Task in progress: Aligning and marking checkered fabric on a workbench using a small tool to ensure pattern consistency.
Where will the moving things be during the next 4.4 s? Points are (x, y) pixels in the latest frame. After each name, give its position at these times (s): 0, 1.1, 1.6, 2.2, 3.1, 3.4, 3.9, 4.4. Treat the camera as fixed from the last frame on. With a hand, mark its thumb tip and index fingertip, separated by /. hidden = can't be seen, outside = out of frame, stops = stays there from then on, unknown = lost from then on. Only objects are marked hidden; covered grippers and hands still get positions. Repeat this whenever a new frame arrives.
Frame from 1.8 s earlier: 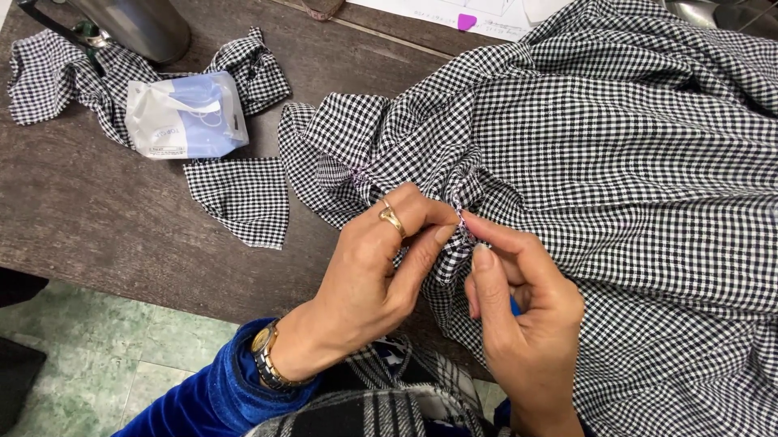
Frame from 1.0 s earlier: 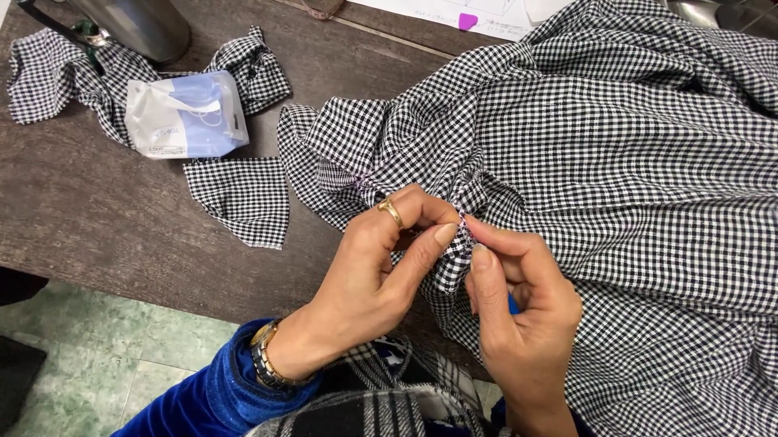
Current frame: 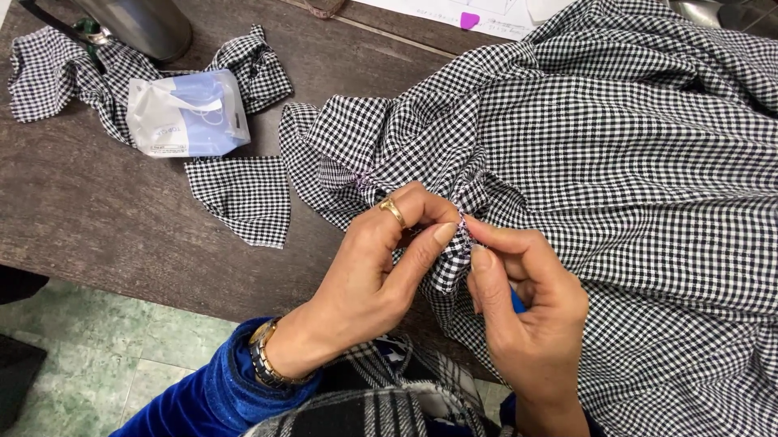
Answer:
blue-handled seam ripper: (513, 297) (496, 288) (498, 294) (499, 293) (498, 293) (501, 292) (499, 290) (544, 245)
left hand: (452, 225)/(459, 236) (446, 224)/(445, 237) (443, 223)/(442, 239) (445, 224)/(443, 243) (441, 218)/(446, 235) (443, 220)/(440, 239) (444, 221)/(440, 242) (379, 214)/(386, 214)
right hand: (478, 254)/(466, 226) (463, 248)/(459, 225) (466, 255)/(457, 225) (466, 254)/(460, 226) (462, 255)/(453, 221) (468, 253)/(457, 222) (466, 249)/(454, 224) (513, 208)/(499, 199)

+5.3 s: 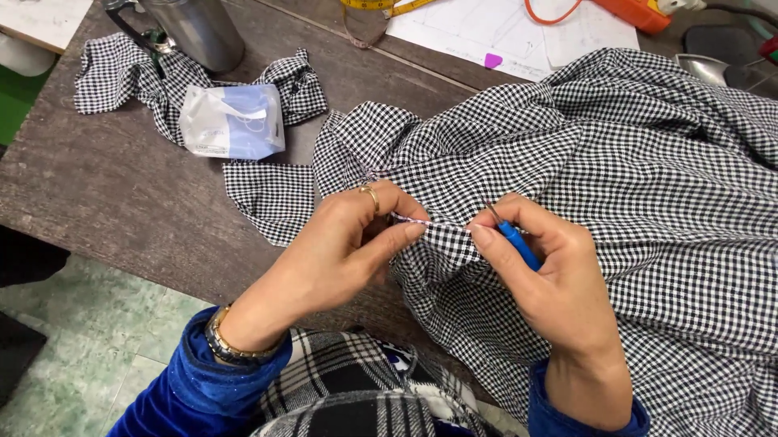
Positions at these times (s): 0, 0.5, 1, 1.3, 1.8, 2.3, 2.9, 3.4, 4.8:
large black-and-white checkered garment: (596, 221) (595, 227) (598, 221) (595, 220) (592, 225) (604, 220) (616, 223) (619, 222) (605, 222)
blue-handled seam ripper: (515, 240) (510, 247) (540, 226) (527, 247) (506, 279) (556, 245) (558, 249) (587, 244) (528, 249)
left hand: (422, 226)/(424, 232) (427, 232)/(432, 234) (427, 237)/(434, 230) (431, 234)/(433, 234) (423, 217)/(436, 225) (413, 210)/(429, 219) (405, 205)/(418, 212) (403, 209)/(412, 219) (464, 237)/(453, 201)
right hand: (473, 231)/(473, 244) (469, 237)/(465, 243) (541, 206)/(515, 238) (520, 217)/(488, 198) (464, 248)/(456, 211) (514, 229)/(515, 206) (517, 233)/(511, 216) (551, 223)/(537, 252) (481, 232)/(477, 218)

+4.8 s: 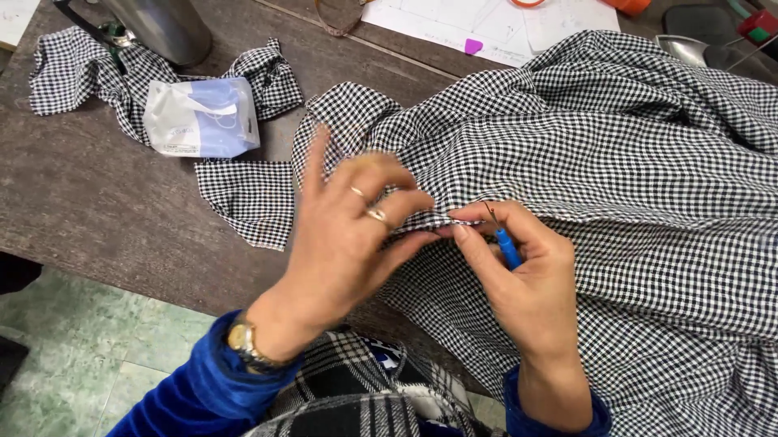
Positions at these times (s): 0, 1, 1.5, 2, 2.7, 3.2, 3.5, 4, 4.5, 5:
large black-and-white checkered garment: (581, 214) (581, 213) (580, 211) (579, 211) (579, 210) (579, 212) (579, 215) (585, 219) (596, 223) (603, 222)
blue-handled seam ripper: (506, 244) (497, 291) (493, 289) (489, 288) (491, 291) (527, 279) (480, 257) (567, 231) (506, 241) (518, 241)
left hand: (441, 234)/(427, 197) (425, 209)/(406, 241) (424, 212)/(403, 241) (426, 214)/(404, 240) (428, 215)/(407, 240) (425, 216)/(407, 242) (425, 219)/(401, 246) (409, 210)/(393, 247) (423, 220)/(414, 230) (428, 225)/(410, 231)
right hand: (457, 228)/(453, 214) (461, 260)/(455, 226) (456, 259)/(454, 224) (454, 258)/(452, 226) (454, 252)/(447, 225) (496, 231)/(486, 210) (437, 245)/(445, 239) (529, 207)/(538, 212) (446, 253)/(448, 205) (477, 228)/(482, 232)

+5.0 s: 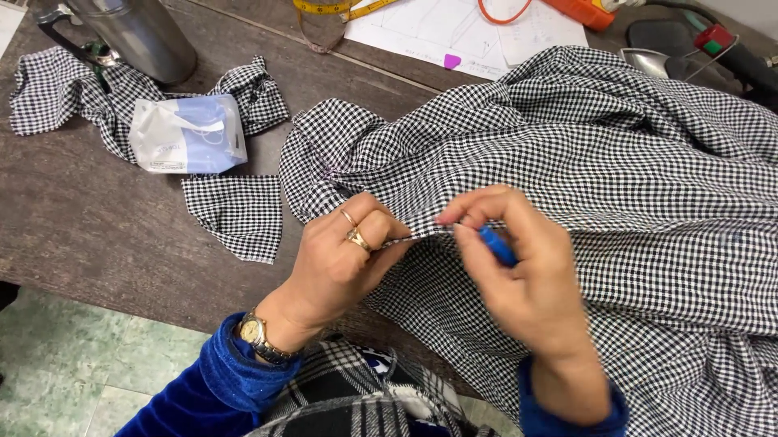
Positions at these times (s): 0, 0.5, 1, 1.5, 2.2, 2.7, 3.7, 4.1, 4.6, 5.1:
blue-handled seam ripper: (495, 244) (532, 260) (532, 241) (488, 278) (498, 278) (494, 278) (538, 247) (481, 255) (491, 256) (468, 260)
left hand: (411, 231)/(395, 238) (412, 222)/(387, 226) (417, 231)/(426, 232) (412, 223)/(421, 232) (410, 224)/(420, 230) (410, 222)/(421, 232) (409, 219)/(419, 233) (416, 224)/(423, 243) (415, 221)/(410, 247) (419, 235)/(413, 254)
right hand: (457, 233)/(461, 236) (479, 249)/(495, 208) (490, 222)/(486, 219) (448, 252)/(438, 215) (459, 244)/(444, 213) (455, 246)/(440, 214) (495, 224)/(494, 221) (422, 251)/(430, 210) (455, 237)/(458, 235) (481, 245)/(455, 245)

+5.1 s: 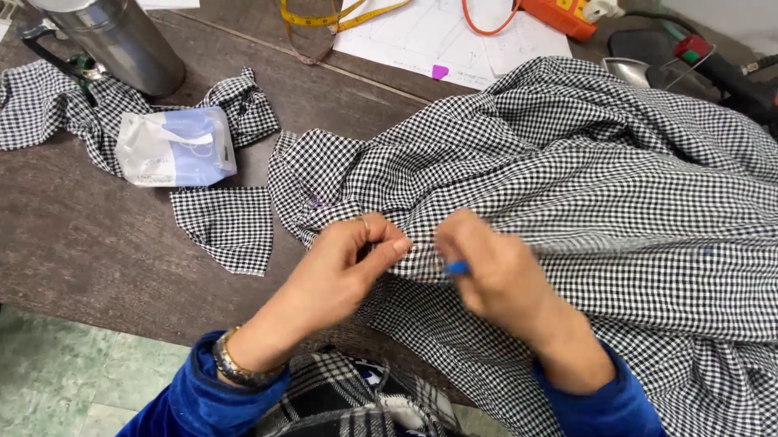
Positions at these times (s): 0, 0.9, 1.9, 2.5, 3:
large black-and-white checkered garment: (563, 234) (568, 236) (540, 231) stops
blue-handled seam ripper: (457, 267) (502, 251) (555, 246) (534, 274) (456, 255)
left hand: (409, 243)/(403, 262) (419, 246)/(412, 246) (361, 249)/(322, 189) (326, 212)/(320, 213) (350, 191)/(343, 190)
right hand: (470, 252)/(444, 252) (459, 247)/(464, 247) (516, 236)/(513, 230) (499, 275)/(484, 250) (414, 248)/(409, 236)

